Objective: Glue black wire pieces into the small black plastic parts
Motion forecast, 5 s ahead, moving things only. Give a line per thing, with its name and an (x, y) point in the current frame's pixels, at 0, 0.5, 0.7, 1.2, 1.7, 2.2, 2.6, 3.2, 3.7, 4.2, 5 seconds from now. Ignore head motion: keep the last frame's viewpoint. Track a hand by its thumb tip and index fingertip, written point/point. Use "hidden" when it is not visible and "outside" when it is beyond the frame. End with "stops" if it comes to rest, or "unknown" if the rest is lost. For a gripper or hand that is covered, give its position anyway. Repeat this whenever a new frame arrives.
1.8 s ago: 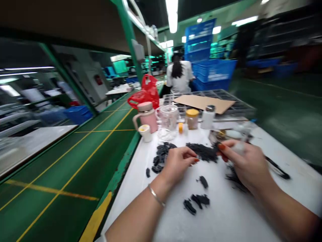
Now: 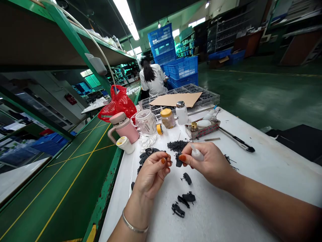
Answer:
white needle-tip glue bottle: (197, 154) (196, 154) (197, 154) (197, 156) (198, 159) (196, 164) (195, 167) (195, 166) (195, 163) (196, 163) (192, 169)
small black plastic part: (179, 160) (178, 160) (179, 160) (179, 161) (178, 165) (176, 172) (175, 175) (175, 173) (175, 171) (175, 174) (178, 189)
left hand: (168, 159)/(166, 156) (170, 160)/(165, 161) (170, 159)/(166, 159) (169, 159)/(166, 159) (166, 163)/(163, 164) (167, 168)/(163, 169) (171, 168)/(165, 169) (171, 167)/(164, 167) (169, 165)/(163, 164) (172, 168)/(164, 169) (174, 178)/(166, 182)
right hand: (178, 155)/(186, 164) (178, 156)/(185, 164) (178, 156)/(186, 164) (178, 157)/(185, 165) (178, 163)/(185, 170) (179, 168)/(182, 176) (178, 171)/(183, 178) (178, 169)/(182, 177) (178, 168)/(183, 175) (176, 172)/(184, 179) (178, 182)/(188, 190)

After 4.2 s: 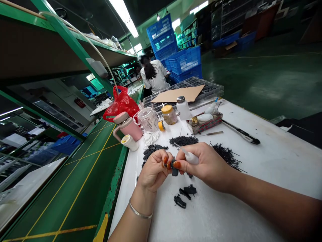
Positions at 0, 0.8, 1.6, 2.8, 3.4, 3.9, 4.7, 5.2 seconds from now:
white needle-tip glue bottle: (191, 157) (188, 163) (188, 164) (191, 155) (199, 149) (206, 152) (204, 146) (207, 146)
small black plastic part: (175, 168) (177, 182) (178, 184) (187, 173) (199, 181) stops
left hand: (170, 163)/(164, 163) (171, 172)/(165, 176) (172, 174)/(167, 177) (164, 153)/(159, 148) (160, 153)/(162, 152) (161, 160)/(165, 157) (161, 160)/(162, 156) (160, 158)/(163, 154)
right hand: (171, 165)/(180, 172) (174, 175)/(185, 182) (176, 177)/(184, 184) (185, 170)/(192, 175) (197, 157)/(203, 157) (213, 161)/(211, 161) (209, 152)/(209, 155) (209, 156)/(210, 156)

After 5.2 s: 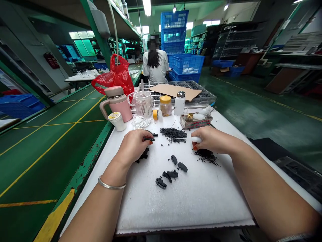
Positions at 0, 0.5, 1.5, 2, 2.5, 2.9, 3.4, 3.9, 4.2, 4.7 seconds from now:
white needle-tip glue bottle: (196, 140) (200, 138) (194, 133) (186, 142) (187, 139) (189, 133) (188, 136) (186, 135) (186, 133) (194, 121)
small black plastic part: (148, 139) (152, 135) (168, 141) (169, 142) (170, 142) (168, 142) (168, 143) (170, 142) (166, 137) (164, 138)
left hand: (150, 141)/(154, 139) (149, 138)/(150, 134) (171, 141)/(170, 137) (173, 143)/(170, 139) (174, 143)/(168, 143) (172, 144)/(166, 144) (172, 145)/(166, 144) (173, 145)/(170, 144) (169, 140)/(167, 138) (167, 140)/(165, 138)
right hand: (196, 148)/(196, 148) (199, 145)/(201, 145) (178, 135)/(178, 136) (182, 141)/(177, 141) (177, 140)/(177, 144) (175, 140)/(178, 141) (173, 140)/(177, 144) (172, 142)/(175, 144) (172, 136)/(174, 139) (189, 121)/(189, 116)

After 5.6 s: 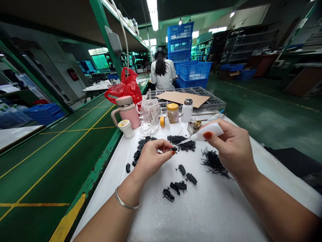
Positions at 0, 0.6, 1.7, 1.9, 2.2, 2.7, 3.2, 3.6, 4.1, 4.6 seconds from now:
white needle-tip glue bottle: (209, 132) (209, 132) (212, 126) (219, 123) (194, 142) (201, 138) (197, 140) (198, 140) (201, 142) (203, 150)
small black plastic part: (174, 149) (174, 149) (174, 149) (174, 148) (175, 146) (185, 144) (185, 144) (184, 146) (182, 146) (180, 153)
left hand: (175, 152)/(174, 150) (175, 152)/(174, 150) (176, 152)/(174, 150) (176, 151)/(172, 142) (177, 150)/(169, 136) (169, 145)/(170, 143) (165, 151)/(169, 153) (163, 153)/(168, 156) (170, 145)/(169, 147) (171, 146)/(169, 144)
right hand: (201, 130)/(201, 132) (200, 130)/(202, 135) (210, 123)/(210, 131) (209, 122)/(212, 122) (181, 148)/(183, 142) (186, 137)/(192, 147) (182, 141)/(187, 146) (183, 141)/(188, 147) (184, 145)/(190, 152) (183, 153)/(189, 161)

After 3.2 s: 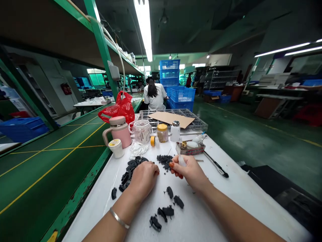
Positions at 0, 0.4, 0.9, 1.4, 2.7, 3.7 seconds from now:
white needle-tip glue bottle: (182, 161) (182, 162) (183, 164) (185, 171) (187, 177) (183, 188)
small black plastic part: (171, 165) (170, 167) (168, 168) (166, 175) (167, 182) (165, 198)
left hand: (154, 172)/(158, 174) (152, 174)/(157, 177) (158, 166)/(157, 169) (158, 168)/(157, 166) (158, 175)/(154, 174) (163, 185)/(156, 188)
right hand: (168, 162)/(173, 168) (169, 163)/(174, 169) (169, 167)/(175, 173) (168, 175)/(173, 182) (168, 182)/(175, 189) (169, 196)/(179, 202)

